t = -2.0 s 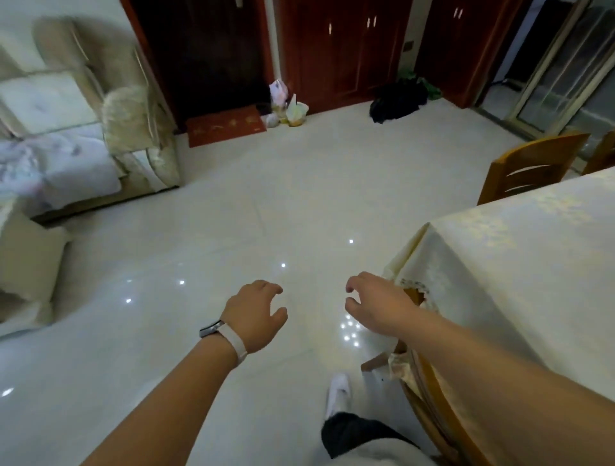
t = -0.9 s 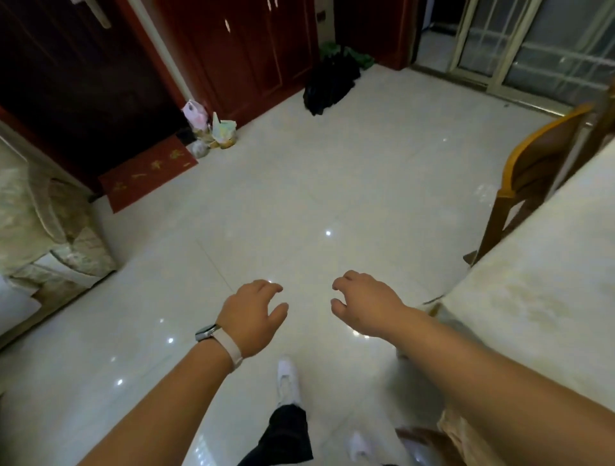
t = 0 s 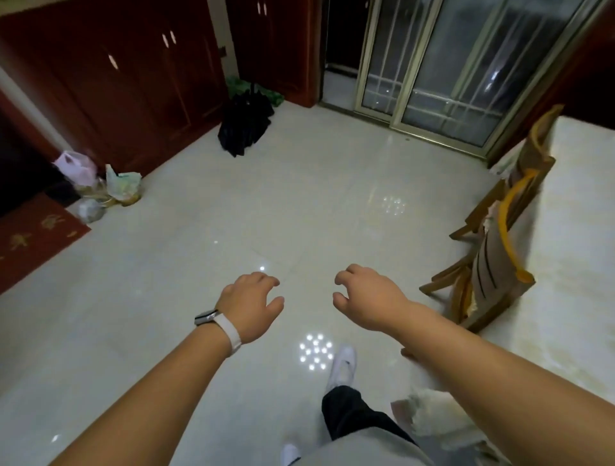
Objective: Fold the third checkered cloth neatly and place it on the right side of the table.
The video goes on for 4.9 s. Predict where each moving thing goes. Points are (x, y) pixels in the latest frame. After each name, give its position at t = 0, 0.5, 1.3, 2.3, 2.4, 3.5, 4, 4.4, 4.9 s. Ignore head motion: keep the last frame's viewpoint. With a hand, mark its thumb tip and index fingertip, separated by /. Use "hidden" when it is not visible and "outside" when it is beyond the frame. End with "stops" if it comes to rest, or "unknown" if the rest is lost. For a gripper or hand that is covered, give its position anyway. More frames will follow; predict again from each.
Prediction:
left hand: (281, 294)/(277, 278) (349, 189)/(344, 184) (417, 119)/(415, 122) (447, 71)/(449, 75) (456, 67)/(457, 72) (532, 41)/(530, 50) (556, 31)/(558, 37) (585, 41)/(586, 47) outside
right hand: (335, 290)/(336, 276) (377, 192)/(379, 192) (440, 135)/(442, 139) (468, 85)/(472, 90) (475, 83)/(479, 90) (546, 61)/(549, 69) (576, 43)/(582, 49) (601, 56)/(605, 63) outside

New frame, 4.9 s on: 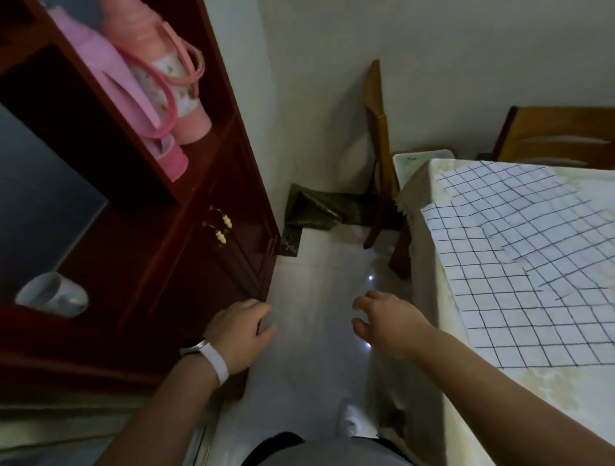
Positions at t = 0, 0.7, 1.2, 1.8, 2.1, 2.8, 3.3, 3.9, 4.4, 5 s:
white checkered cloth: (533, 219) (533, 219) (533, 219) (533, 219) (533, 219) (533, 219) (534, 203) (537, 218) (549, 225) (586, 227)
left hand: (276, 323)/(272, 307) (339, 220)/(347, 213) (384, 201)/(394, 196) (479, 182)/(483, 185) (499, 195)/(506, 196) (501, 185)/(512, 188) (539, 211)/(557, 213) (613, 256)/outside outside outside
right hand: (350, 318)/(351, 301) (384, 236)/(395, 235) (434, 236)/(447, 234) (538, 228)/(553, 230) (542, 248)/(556, 255) (530, 225)/(541, 235) (589, 258)/(597, 270) (597, 271)/(599, 278) outside outside

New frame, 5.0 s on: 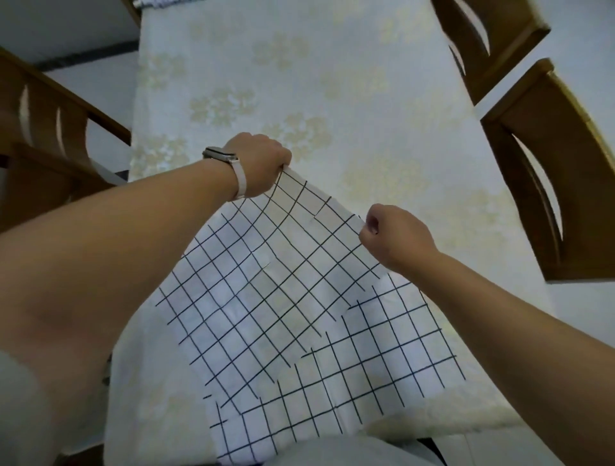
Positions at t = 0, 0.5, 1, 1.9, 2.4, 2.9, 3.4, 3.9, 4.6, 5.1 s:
white checkered cloth: (261, 283) (232, 307) (240, 287) (237, 294) (240, 297) (228, 315) (232, 314) (248, 320) (257, 314) (247, 306)
left hand: (278, 159)/(282, 164) (197, 205)/(206, 205) (146, 286)/(156, 281) (151, 305)/(173, 284) (153, 312)/(172, 290) (241, 310)/(239, 268) (239, 261)/(253, 238) (246, 246)/(250, 247) (233, 246)/(251, 228) (219, 318)/(211, 287)
right hand: (368, 223)/(371, 230) (276, 290)/(284, 296) (203, 364)/(208, 354) (209, 373)/(217, 367) (208, 373)/(218, 367) (291, 359)/(286, 321) (305, 358)/(307, 341) (326, 350)/(330, 343) (339, 346)/(326, 316) (302, 367)/(289, 335)

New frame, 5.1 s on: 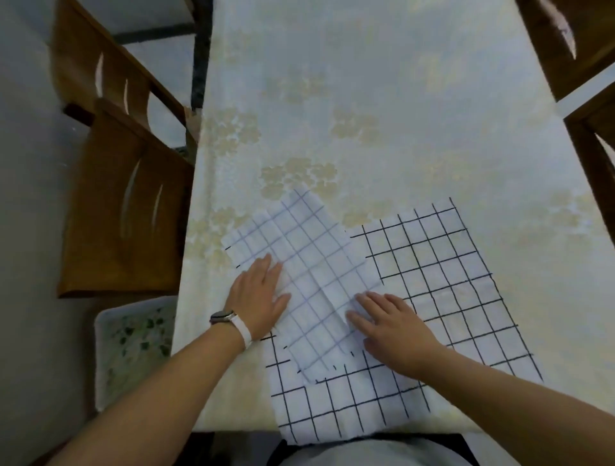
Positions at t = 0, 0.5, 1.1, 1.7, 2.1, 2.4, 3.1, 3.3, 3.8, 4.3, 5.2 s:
white checkered cloth: (306, 283) (301, 284) (303, 283) (307, 285) (309, 284) (312, 284) (315, 288) (316, 291) (317, 291) (311, 278) (325, 310)
left hand: (288, 289)/(277, 259) (276, 298)/(265, 265) (306, 302)/(290, 261) (273, 297)/(263, 288) (264, 302)/(253, 290) (266, 294)/(251, 281) (257, 262)/(243, 252) (253, 239)/(235, 221) (255, 229)/(247, 231) (244, 215)/(242, 221) (292, 359)/(294, 360)
right hand: (369, 347)/(355, 314) (353, 358)/(341, 322) (325, 280)/(317, 248) (349, 252)/(341, 232) (350, 252)/(337, 239) (353, 254)/(341, 245) (350, 244)/(345, 228) (336, 224)/(333, 203) (323, 199)/(316, 191) (336, 184)/(328, 190) (395, 321)/(392, 317)

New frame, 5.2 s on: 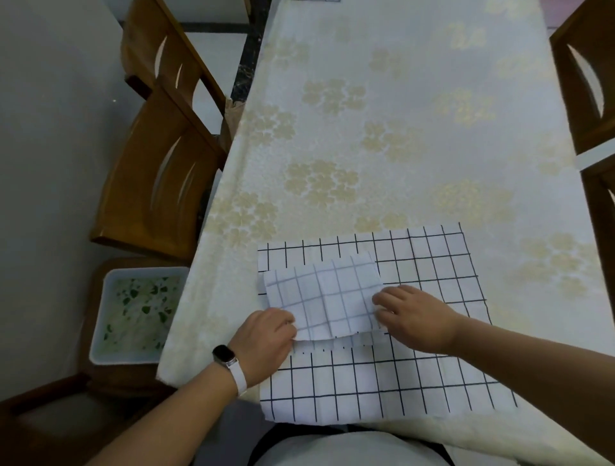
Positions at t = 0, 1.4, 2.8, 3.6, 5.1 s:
white checkered cloth: (325, 300) (323, 306) (329, 325) (318, 294) (309, 306)
left hand: (287, 338)/(288, 339) (318, 327)/(314, 285) (384, 282)/(386, 279) (327, 231)/(336, 227) (290, 312)/(297, 286)
right hand: (388, 322)/(385, 318) (343, 314)/(339, 277) (374, 335)/(380, 303) (369, 266)/(369, 272) (327, 325)/(326, 314)

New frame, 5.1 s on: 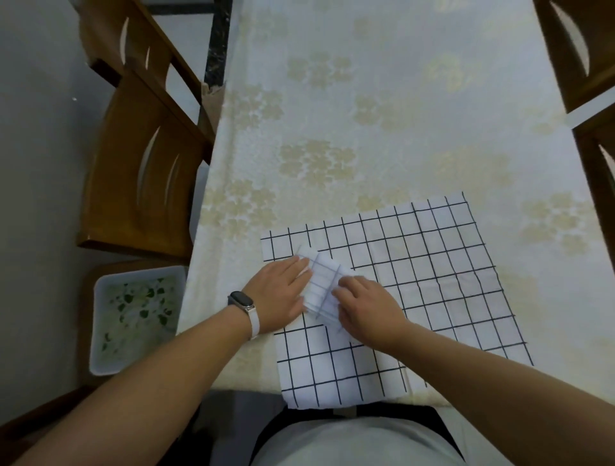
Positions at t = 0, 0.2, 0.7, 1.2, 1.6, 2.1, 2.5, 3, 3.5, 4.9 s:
white checkered cloth: (320, 290) (332, 295) (328, 294) (331, 301) (351, 292) (383, 285) (445, 305) outside outside outside
left hand: (302, 298)/(305, 271) (335, 301)/(336, 257) (329, 305)/(329, 263) (311, 266)/(302, 263) (316, 264)/(310, 269) (337, 281)/(336, 270) (402, 291)/(407, 281) (567, 339)/(575, 332) outside outside
right hand: (341, 307)/(338, 296) (345, 308)/(346, 272) (336, 318)/(339, 275) (356, 290)/(355, 285) (378, 278)/(376, 274) (414, 280)/(406, 272) (483, 309)/(479, 300) outside outside outside

